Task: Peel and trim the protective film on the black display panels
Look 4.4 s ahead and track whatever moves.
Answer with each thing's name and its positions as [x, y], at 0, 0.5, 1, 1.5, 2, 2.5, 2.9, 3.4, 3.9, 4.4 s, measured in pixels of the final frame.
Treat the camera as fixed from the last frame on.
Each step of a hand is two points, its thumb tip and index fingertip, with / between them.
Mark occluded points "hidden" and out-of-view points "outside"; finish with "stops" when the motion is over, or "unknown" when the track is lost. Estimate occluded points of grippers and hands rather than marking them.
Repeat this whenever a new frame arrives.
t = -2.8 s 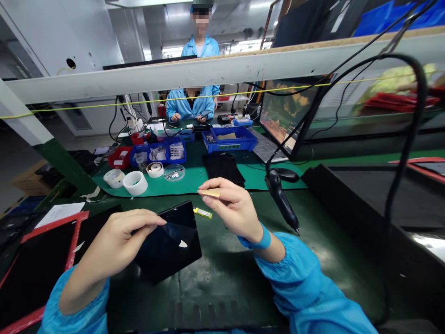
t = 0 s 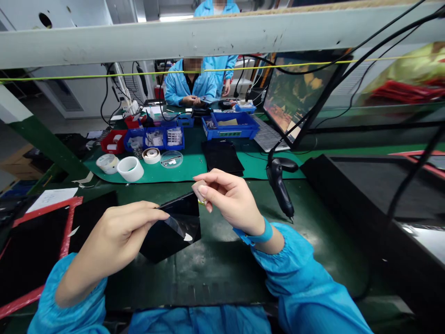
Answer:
black display panel with peeling film: [170, 229] [170, 232] [166, 239] [164, 242] [164, 266] [165, 258] [167, 250] [164, 233] [169, 233] [170, 232]
small razor blade: [199, 191] [192, 196] [200, 196] [206, 196] [210, 196] hidden hidden hidden [200, 176] [200, 177]
left hand: [151, 215]/[169, 218] [151, 219]/[168, 220] [149, 220]/[169, 222] [149, 212]/[159, 211] [147, 216]/[154, 214] [147, 213]/[153, 211] [148, 211]/[155, 209] [149, 207]/[157, 207] [154, 207]/[163, 208] [151, 205]/[159, 205]
right hand: [198, 188]/[193, 181] [193, 191]/[185, 189] [173, 198]/[162, 202] [215, 206]/[212, 206] [212, 201]/[208, 194] [185, 206]/[177, 188] [186, 207]/[177, 193] [185, 209]/[178, 191] [189, 186]/[196, 204] [199, 172]/[199, 186]

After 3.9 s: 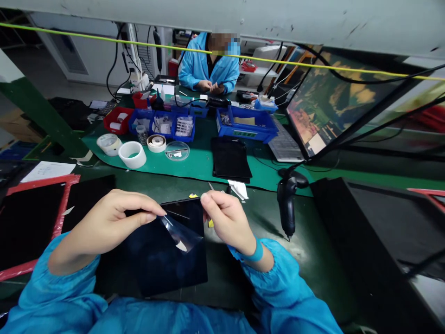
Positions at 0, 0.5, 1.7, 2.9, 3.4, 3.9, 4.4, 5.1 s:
black display panel with peeling film: [168, 248] [170, 248] [167, 255] [169, 261] [171, 256] [174, 260] [173, 252] [166, 258]
small razor blade: [211, 187] [211, 189] [197, 205] [200, 207] hidden hidden hidden [217, 188]
left hand: [155, 214]/[165, 218] [152, 212]/[161, 215] [149, 208]/[155, 201] [151, 206]/[153, 201] [162, 210]/[168, 192] [165, 214]/[173, 195] [167, 212]/[175, 193] [162, 230]/[179, 215]
right hand: [197, 198]/[201, 215] [213, 186]/[207, 197] [201, 207]/[194, 204] [202, 209]/[195, 204] [196, 204]/[190, 192] [195, 199]/[200, 209] [204, 191]/[197, 187] [223, 174]/[227, 178]

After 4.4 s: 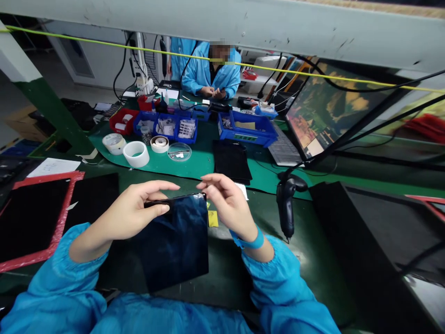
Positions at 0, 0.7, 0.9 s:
black display panel with peeling film: [175, 243] [169, 247] [174, 254]
left hand: [170, 206]/[177, 188] [165, 222]/[182, 208] [155, 239]/[177, 234]
right hand: [206, 185]/[199, 184] [224, 171]/[228, 175] [216, 175]/[220, 175]

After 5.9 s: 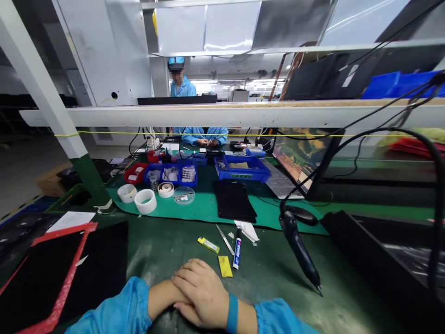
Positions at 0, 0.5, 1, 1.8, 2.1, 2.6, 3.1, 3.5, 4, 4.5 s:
right hand: [175, 309]/[170, 281] [175, 312]/[170, 284] [186, 287]/[178, 277] [186, 289]/[178, 278] [193, 289]/[180, 286] [190, 284]/[180, 281] stops

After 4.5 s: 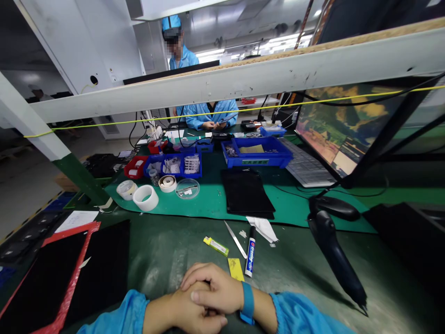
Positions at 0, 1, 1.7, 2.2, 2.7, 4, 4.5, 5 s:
black display panel with white label: hidden hidden hidden outside outside hidden hidden [127, 283]
left hand: [221, 325]/[209, 321] [228, 322]/[227, 322] outside outside outside unknown
right hand: [190, 302]/[181, 294] [196, 291]/[186, 292] [200, 294]/[195, 288] [198, 298]/[194, 292] [200, 300]/[196, 296] [186, 304]/[180, 301] [185, 304]/[180, 302] [185, 302]/[181, 297]

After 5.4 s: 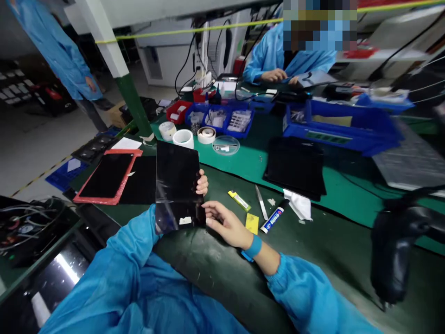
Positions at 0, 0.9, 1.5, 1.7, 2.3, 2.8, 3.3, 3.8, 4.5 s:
black display panel with white label: [179, 186] [173, 185] [174, 187] [177, 186] [236, 236] [239, 232] [244, 225] [251, 229] [251, 232]
left hand: [200, 171]/[206, 176] [187, 167]/[192, 169] [187, 167]/[192, 169] [164, 154]/[172, 161] [196, 185]/[213, 165] [214, 192]/[218, 162] [218, 199]/[231, 185] [228, 212]/[236, 210] [229, 213]/[239, 212]
right hand: [206, 220]/[201, 208] [210, 217]/[207, 202] [209, 215]/[207, 201] [213, 200]/[202, 201] [273, 195]/[276, 181] [277, 203]/[282, 189] [280, 213]/[288, 203] [268, 216]/[271, 215] [271, 220]/[271, 217]

